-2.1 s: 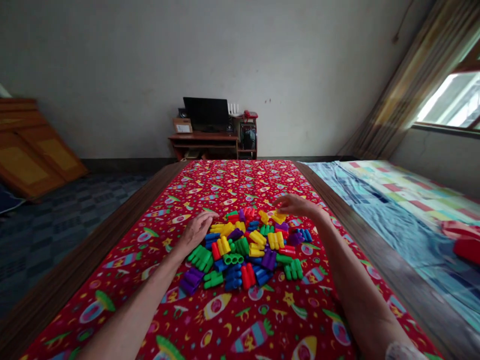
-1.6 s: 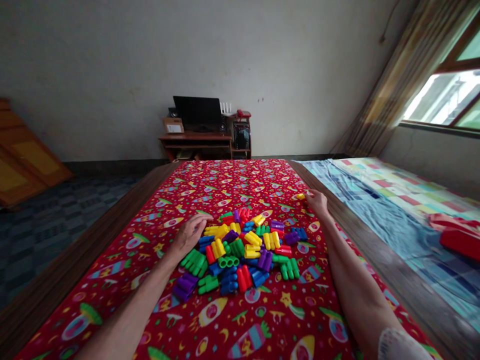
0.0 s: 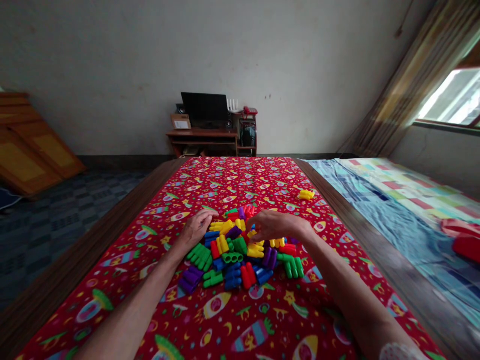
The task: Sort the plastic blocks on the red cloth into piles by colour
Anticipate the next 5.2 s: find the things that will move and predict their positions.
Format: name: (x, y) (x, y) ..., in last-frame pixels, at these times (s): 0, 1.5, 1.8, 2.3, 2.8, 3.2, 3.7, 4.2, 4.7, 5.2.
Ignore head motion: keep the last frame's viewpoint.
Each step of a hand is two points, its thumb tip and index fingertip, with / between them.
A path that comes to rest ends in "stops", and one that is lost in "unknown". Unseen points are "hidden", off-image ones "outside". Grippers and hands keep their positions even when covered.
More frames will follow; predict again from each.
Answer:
yellow plastic block: (253, 236) (301, 201) stops
yellow plastic block: (217, 227) (232, 214) (263, 190) (310, 198) (315, 200) hidden hidden hidden hidden hidden
yellow plastic block: (227, 228) (227, 228) (227, 228) (220, 213) (237, 217) (301, 192) (317, 206) (317, 206) hidden hidden
yellow plastic block: hidden hidden hidden (230, 226) (230, 227) (229, 227) (227, 212) (248, 208) (309, 197) (315, 203)
yellow plastic block: (240, 224) (240, 224) (240, 224) (240, 224) (240, 224) (240, 224) (240, 224) (240, 224) (239, 227) (227, 224)
left hand: (212, 217)/(218, 218) (232, 214)/(225, 208) (232, 223)/(231, 218) (228, 217)/(225, 204) (242, 227)/(238, 201) (233, 230)/(233, 220) (230, 215)/(224, 208) (239, 218)/(238, 206) (239, 229)/(240, 226) (237, 225)/(238, 218)
right hand: (252, 242)/(248, 235) (233, 222)/(232, 216) (262, 192)/(265, 199) (314, 194)/(317, 195) (238, 217)/(232, 213) (300, 185)/(301, 185) (313, 187)/(313, 188) (249, 204)/(244, 202) (312, 191)/(313, 190) (249, 210)/(243, 209)

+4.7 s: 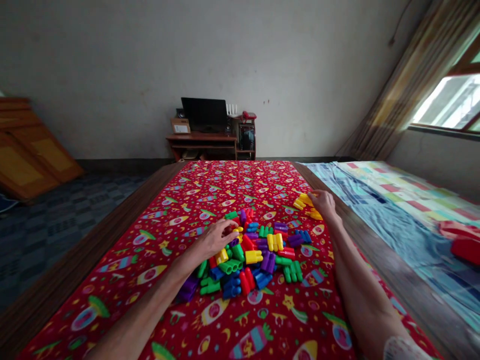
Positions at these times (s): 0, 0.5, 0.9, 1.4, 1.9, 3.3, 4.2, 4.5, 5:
yellow plastic block: (238, 230) (225, 228) (247, 204) (311, 199) hidden hidden hidden hidden hidden
yellow plastic block: (239, 238) (239, 238) (239, 238) (239, 239) (238, 224) (350, 220) (346, 219) (325, 209) hidden
yellow plastic block: (222, 256) (222, 256) (222, 256) (222, 256) (222, 256) (271, 190) hidden hidden hidden
left hand: (238, 232)/(238, 229) (236, 228)/(236, 221) (241, 235)/(240, 220) (239, 242)/(235, 242) (240, 222)/(235, 216) (237, 224)/(239, 220) (239, 232)/(244, 232) (241, 236)/(245, 236) (246, 248)/(250, 240)
right hand: (310, 194)/(311, 193) (247, 213)/(241, 212) (251, 208)/(252, 213) (314, 195)/(314, 196) (238, 222)/(232, 220) (274, 192)/(273, 195) (354, 219)/(349, 219) (330, 210)/(328, 213) (306, 209)/(301, 212)

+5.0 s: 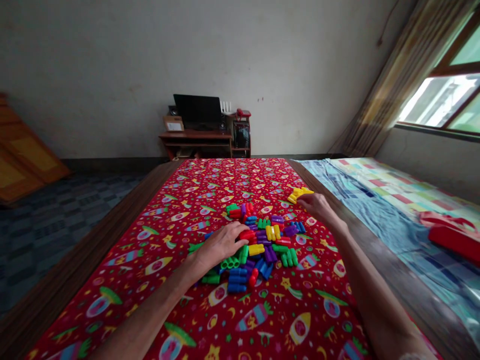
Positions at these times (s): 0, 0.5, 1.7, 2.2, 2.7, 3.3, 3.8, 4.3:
yellow plastic block: (273, 233) (279, 202) hidden hidden hidden hidden hidden hidden
yellow plastic block: (256, 250) (259, 249) (264, 202) (303, 192) hidden hidden hidden hidden
purple plastic block: hidden hidden hidden hidden hidden (229, 220) (228, 217) (272, 191)
purple plastic block: (243, 209) (243, 209) (243, 209) (243, 209) (243, 209) (243, 209) (243, 209) (224, 202)
red plastic block: (283, 241) (283, 241) (283, 241) (283, 241) (283, 241) (245, 240) stops
green plastic block: (289, 258) (289, 258) (289, 258) (289, 258) (289, 258) (265, 260) stops
left hand: (245, 239)/(249, 232) (258, 254)/(262, 251) (246, 223)/(245, 211) (286, 297)/(296, 278) (236, 219)/(243, 219) (209, 211)/(217, 205) (219, 220)/(223, 217) (226, 213)/(228, 205)
right hand: (299, 202)/(295, 205) (282, 204)/(277, 199) (266, 203)/(262, 201) (302, 189)/(300, 189) (284, 200)/(280, 207) (243, 218)/(236, 214) (238, 221)/(233, 218) (272, 187)/(267, 186)

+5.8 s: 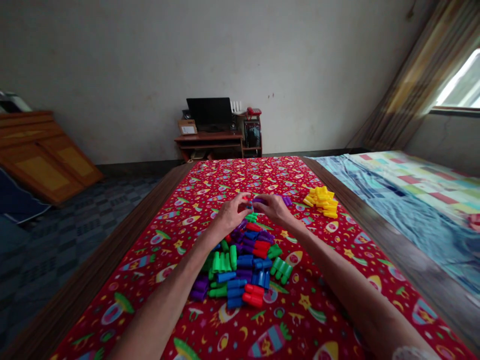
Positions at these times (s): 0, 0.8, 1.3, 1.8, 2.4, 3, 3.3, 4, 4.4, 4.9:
purple plastic block: (257, 201) (280, 198) hidden hidden hidden hidden hidden hidden hidden hidden
purple plastic block: (265, 237) (265, 237) (265, 237) (254, 230) (273, 205) stops
purple plastic block: hidden hidden hidden hidden (232, 241) (232, 241) (232, 241) (263, 197) (282, 199) hidden
left hand: (250, 210)/(252, 196) (250, 211)/(252, 192) (253, 229)/(258, 226) (247, 231)/(249, 227) (249, 212)/(250, 207) (235, 236)/(238, 229) (230, 233)/(232, 228) (236, 235)/(238, 230) (242, 242)/(239, 248) (247, 203)/(245, 202)
right hand: (254, 202)/(252, 204) (249, 208)/(245, 206) (286, 196)/(282, 199) (260, 236)/(258, 231) (277, 194)/(272, 190) (282, 196)/(282, 195) (271, 198)/(266, 200) (265, 202)/(265, 200) (284, 195)/(284, 196) (259, 200)/(259, 204)

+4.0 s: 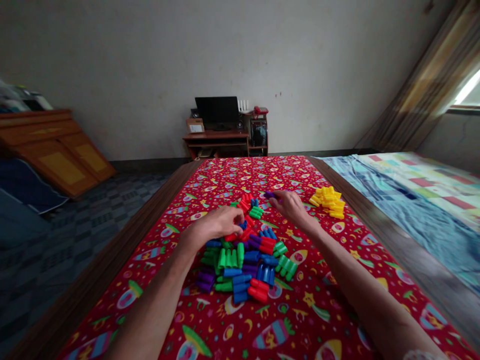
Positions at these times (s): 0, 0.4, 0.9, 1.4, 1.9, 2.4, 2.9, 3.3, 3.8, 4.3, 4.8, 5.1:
purple plastic block: (269, 195) (288, 197) hidden hidden hidden hidden hidden hidden hidden hidden hidden hidden
purple plastic block: (206, 280) (206, 280) (206, 280) (206, 280) (210, 272) (241, 220) (287, 196) hidden hidden hidden hidden hidden
purple plastic block: (255, 242) (255, 242) (255, 242) (255, 242) (255, 242) (255, 242) (260, 238) (263, 235) (253, 223) (242, 211) (286, 188) (291, 196)
red plastic block: (267, 245) (267, 245) (267, 245) (267, 245) (267, 245) (267, 245) (267, 245) (274, 241) (265, 225) (271, 219) (287, 223) (287, 223)
left hand: (241, 231)/(244, 226) (247, 238)/(244, 244) (253, 200)/(251, 200) (242, 202)/(244, 204) (213, 275)/(226, 249) (242, 209)/(241, 209) (262, 251)/(263, 247) (256, 240)/(260, 233) (259, 232)/(257, 229) (246, 213)/(245, 211) (261, 245)/(264, 238) (262, 246)/(265, 240)
right hand: (271, 200)/(271, 198) (290, 194)/(289, 195) (265, 198)/(264, 202) (295, 196)/(296, 199) (288, 196)/(290, 204) (254, 218)/(252, 218) (286, 196)/(286, 197) (282, 199)/(282, 201) (264, 234)/(260, 231) (266, 224)/(262, 222) (285, 191)/(283, 188) (292, 194)/(292, 200)

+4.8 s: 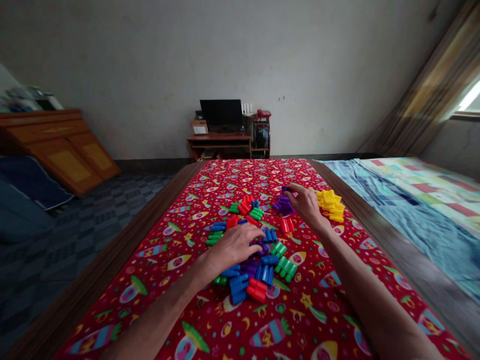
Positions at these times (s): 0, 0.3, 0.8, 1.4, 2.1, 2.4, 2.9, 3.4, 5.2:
purple plastic block: (286, 190) (290, 199) hidden hidden hidden hidden hidden hidden hidden
purple plastic block: (263, 247) (263, 243) (260, 218) (285, 198) hidden hidden hidden hidden hidden
purple plastic block: (250, 267) (250, 267) (250, 267) (253, 266) (280, 189) (282, 201) hidden hidden hidden
red plastic block: (287, 225) (287, 225) (287, 225) (287, 225) (287, 225) (287, 225) (287, 225) (293, 220) (328, 233)
red plastic block: (232, 222) (232, 222) (232, 222) (232, 222) (232, 222) (232, 222) (233, 222) (234, 221) (347, 236)
green plastic block: (286, 269) (286, 269) (286, 269) (286, 269) (286, 269) (285, 263) (268, 242) stops
left hand: (260, 246)/(264, 239) (261, 247)/(264, 241) (257, 225)/(257, 218) (254, 274)/(252, 264) (265, 234)/(268, 225) (299, 310)/(307, 284) (253, 228)/(255, 226) (237, 221)/(239, 216) (239, 233)/(242, 228)
right hand: (285, 193)/(283, 190) (292, 197)/(292, 203) (262, 210)/(262, 216) (293, 192)/(288, 195) (283, 191)/(278, 188) (291, 199)/(284, 201) (265, 203)/(262, 206) (292, 224)/(286, 220) (326, 223)/(336, 232)

